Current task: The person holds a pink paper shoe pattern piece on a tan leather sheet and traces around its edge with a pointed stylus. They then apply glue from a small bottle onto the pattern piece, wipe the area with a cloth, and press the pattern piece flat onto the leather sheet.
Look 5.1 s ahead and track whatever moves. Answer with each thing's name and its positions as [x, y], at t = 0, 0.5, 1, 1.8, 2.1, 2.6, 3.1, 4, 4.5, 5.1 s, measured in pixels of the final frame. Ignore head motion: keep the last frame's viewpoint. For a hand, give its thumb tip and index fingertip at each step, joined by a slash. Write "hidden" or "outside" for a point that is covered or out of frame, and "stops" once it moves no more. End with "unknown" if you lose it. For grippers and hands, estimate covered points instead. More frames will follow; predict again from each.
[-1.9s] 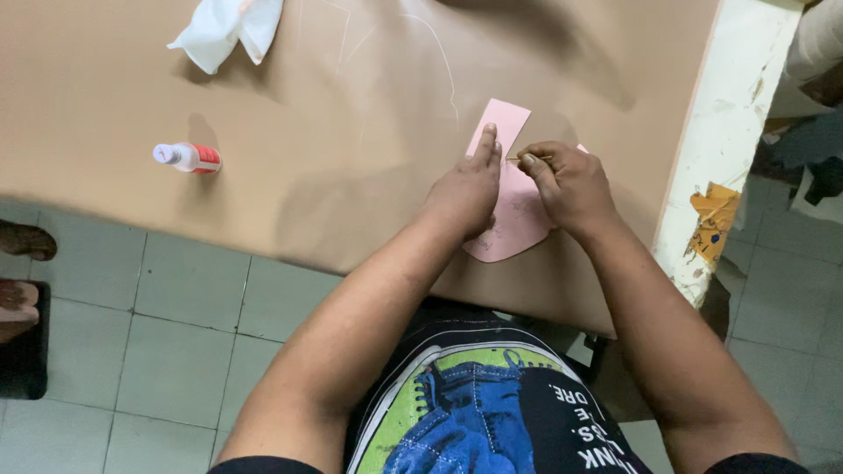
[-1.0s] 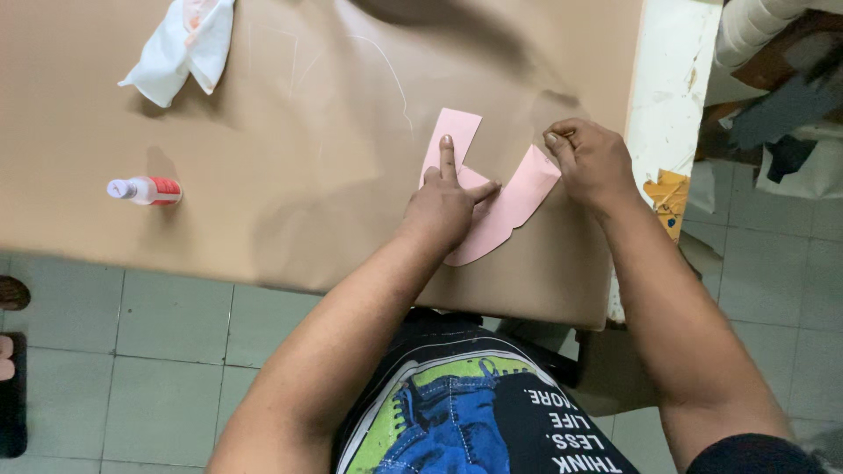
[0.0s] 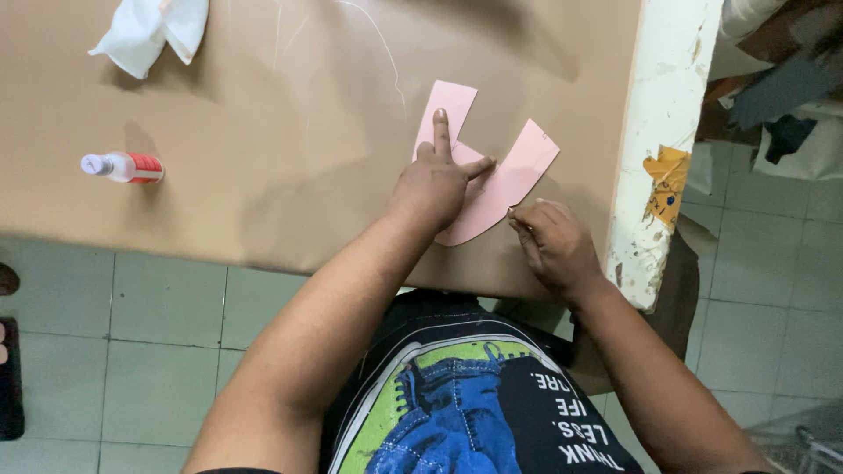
pink paper shoe pattern: [474, 199] [471, 194] [479, 170] [469, 213] [595, 60] [551, 63] [553, 67] [551, 86] stops
thin pointed stylus: [520, 220] [466, 254] [430, 189] [573, 182] hidden hidden hidden hidden hidden hidden
left hand: [462, 179]/[490, 160] [443, 202]/[446, 141] [447, 137]/[449, 132] [421, 205]/[412, 154] [414, 190]/[406, 148] [467, 137]/[461, 96] [460, 140]/[463, 112] [461, 152]/[459, 133] stops
right hand: [515, 224]/[516, 217] [466, 258]/[462, 248] [426, 193]/[425, 186] [544, 192]/[569, 178] [658, 149]/[666, 141] [584, 171]/[588, 153] [589, 163]/[595, 155] [577, 186]/[595, 158] [574, 192]/[592, 162] [578, 193]/[591, 155]

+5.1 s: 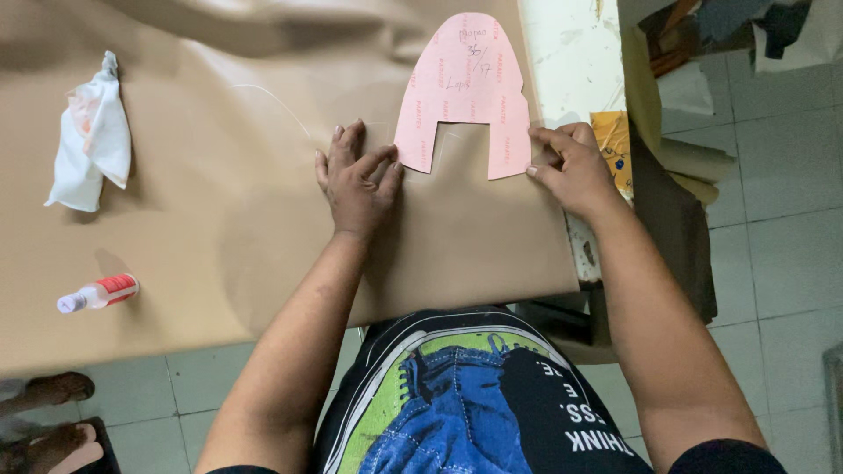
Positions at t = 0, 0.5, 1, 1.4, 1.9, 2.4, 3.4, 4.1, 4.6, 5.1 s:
left hand: [400, 168]/[393, 153] [399, 169]/[396, 154] [385, 163]/[388, 148] [402, 169]/[395, 148] [398, 170]/[393, 151] [397, 172]/[391, 151] [398, 172]/[392, 151] [513, 170]/[494, 116] [518, 180]/[501, 123] [401, 165]/[400, 131]

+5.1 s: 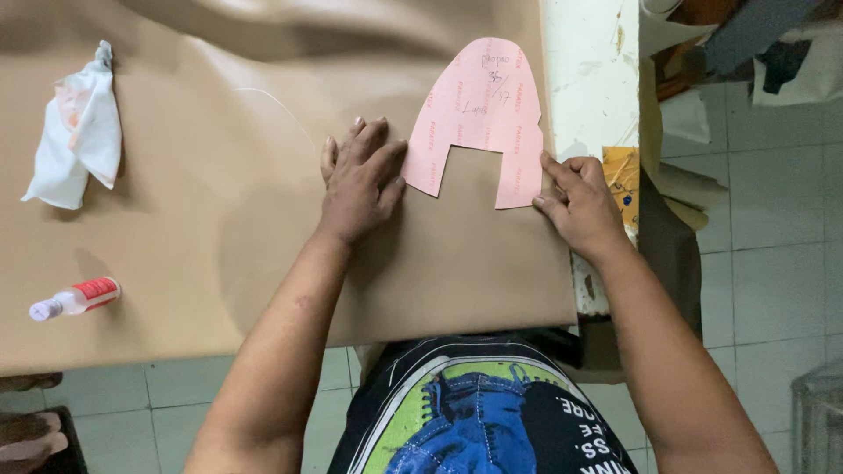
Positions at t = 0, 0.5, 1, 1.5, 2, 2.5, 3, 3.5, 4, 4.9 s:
pink paper shoe pattern: [483, 111] [481, 111] [480, 111] [477, 109] [475, 110] [478, 108] [489, 100] [452, 120] [484, 103] [480, 107]
thin pointed stylus: hidden hidden hidden hidden hidden hidden [412, 144] [448, 64] [534, 30] [564, 198]
left hand: [400, 179]/[401, 145] [402, 179]/[408, 149] [391, 172]/[401, 154] [402, 181]/[401, 157] [480, 205]/[477, 160] [493, 192]/[494, 147] [500, 205]/[498, 179] [497, 171]/[499, 131] [490, 178]/[519, 94] [497, 193]/[494, 104]
right hand: [536, 204]/[543, 157] [532, 206]/[540, 159] [533, 204]/[540, 160] [531, 203]/[537, 158] [528, 201]/[536, 156] [546, 145]/[536, 132] [406, 150]/[408, 152] [434, 77]/[440, 78] [525, 32]/[528, 32] [559, 199]/[559, 196]

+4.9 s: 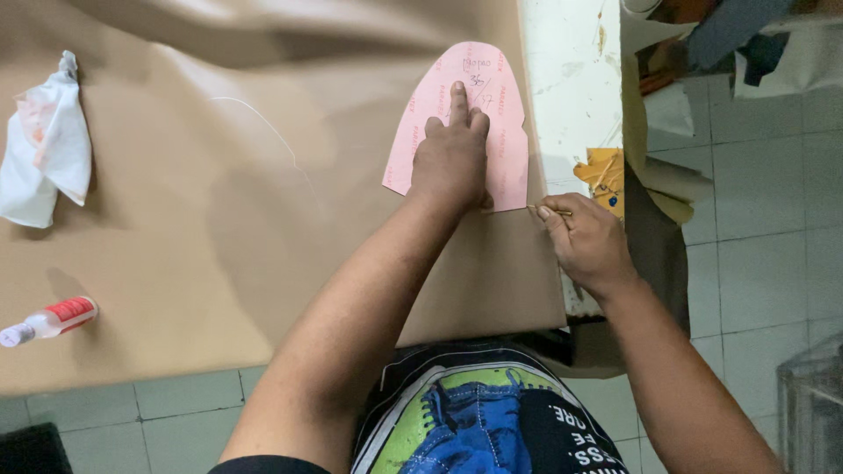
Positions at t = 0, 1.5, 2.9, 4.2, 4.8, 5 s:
pink paper shoe pattern: [460, 116] [475, 112] [476, 109] [434, 112] [341, 353] [366, 398]
thin pointed stylus: [548, 208] [508, 159] [442, 199] hidden hidden hidden
left hand: [480, 203]/[474, 112] [432, 155]/[458, 114] [419, 162]/[459, 113] [411, 187]/[380, 171] [363, 426]/[356, 403] outside/[367, 441]
right hand: [543, 210]/[542, 206] [499, 165]/[503, 163] [431, 200]/[429, 194] [502, 248]/[497, 215] [545, 259]/[557, 219] [546, 255]/[559, 213]

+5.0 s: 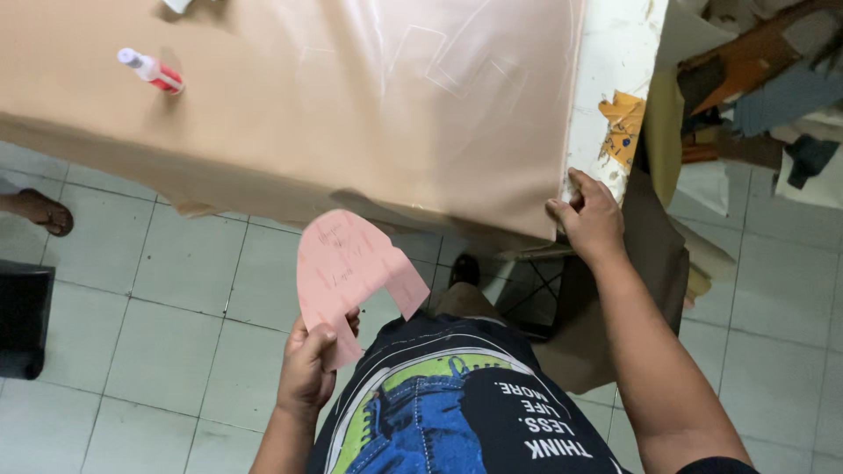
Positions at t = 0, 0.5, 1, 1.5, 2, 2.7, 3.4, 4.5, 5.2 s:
pink paper shoe pattern: [350, 266] [317, 249] [330, 231] [320, 228] [318, 226] [316, 225] [296, 249] [144, 277] [91, 294]
thin pointed stylus: hidden hidden [598, 29] [593, 33] outside outside [426, 154] outside outside
left hand: [330, 331]/[336, 305] [317, 313]/[323, 297] [338, 286]/[354, 283] [326, 280]/[341, 278] [321, 276]/[336, 275] [320, 275]/[335, 274] [312, 295]/[317, 288] [170, 319]/[173, 309] [102, 334]/[107, 326]
right hand: [551, 205]/[574, 170] [593, 157]/[585, 151] [585, 26]/[578, 28] [574, 35]/[574, 29] outside [563, 0]/outside [412, 164]/[411, 157] outside outside

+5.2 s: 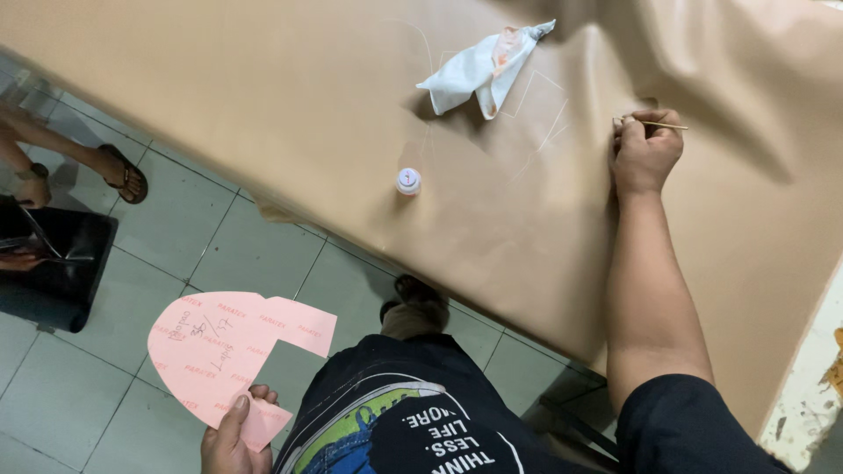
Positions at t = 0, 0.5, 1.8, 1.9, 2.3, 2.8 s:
pink paper shoe pattern: [230, 346] [239, 321] [180, 279] [174, 286] [174, 284] [178, 294]
thin pointed stylus: [656, 124] [508, 194] [544, 23] [543, 21] [452, 35] [453, 33]
white stained cloth: [482, 71] [482, 71] [567, 46] [574, 53] [561, 59] [561, 59]
left hand: [241, 400]/[237, 382] [249, 378]/[253, 361] [196, 330]/[205, 315] [188, 335]/[195, 319] [188, 336]/[200, 323] [190, 346]/[203, 333]
right hand: [629, 110]/[638, 109] [496, 194]/[494, 189] [508, 21]/[512, 17] [506, 22]/[513, 18] [431, 36]/[436, 32] [434, 33]/[437, 31]

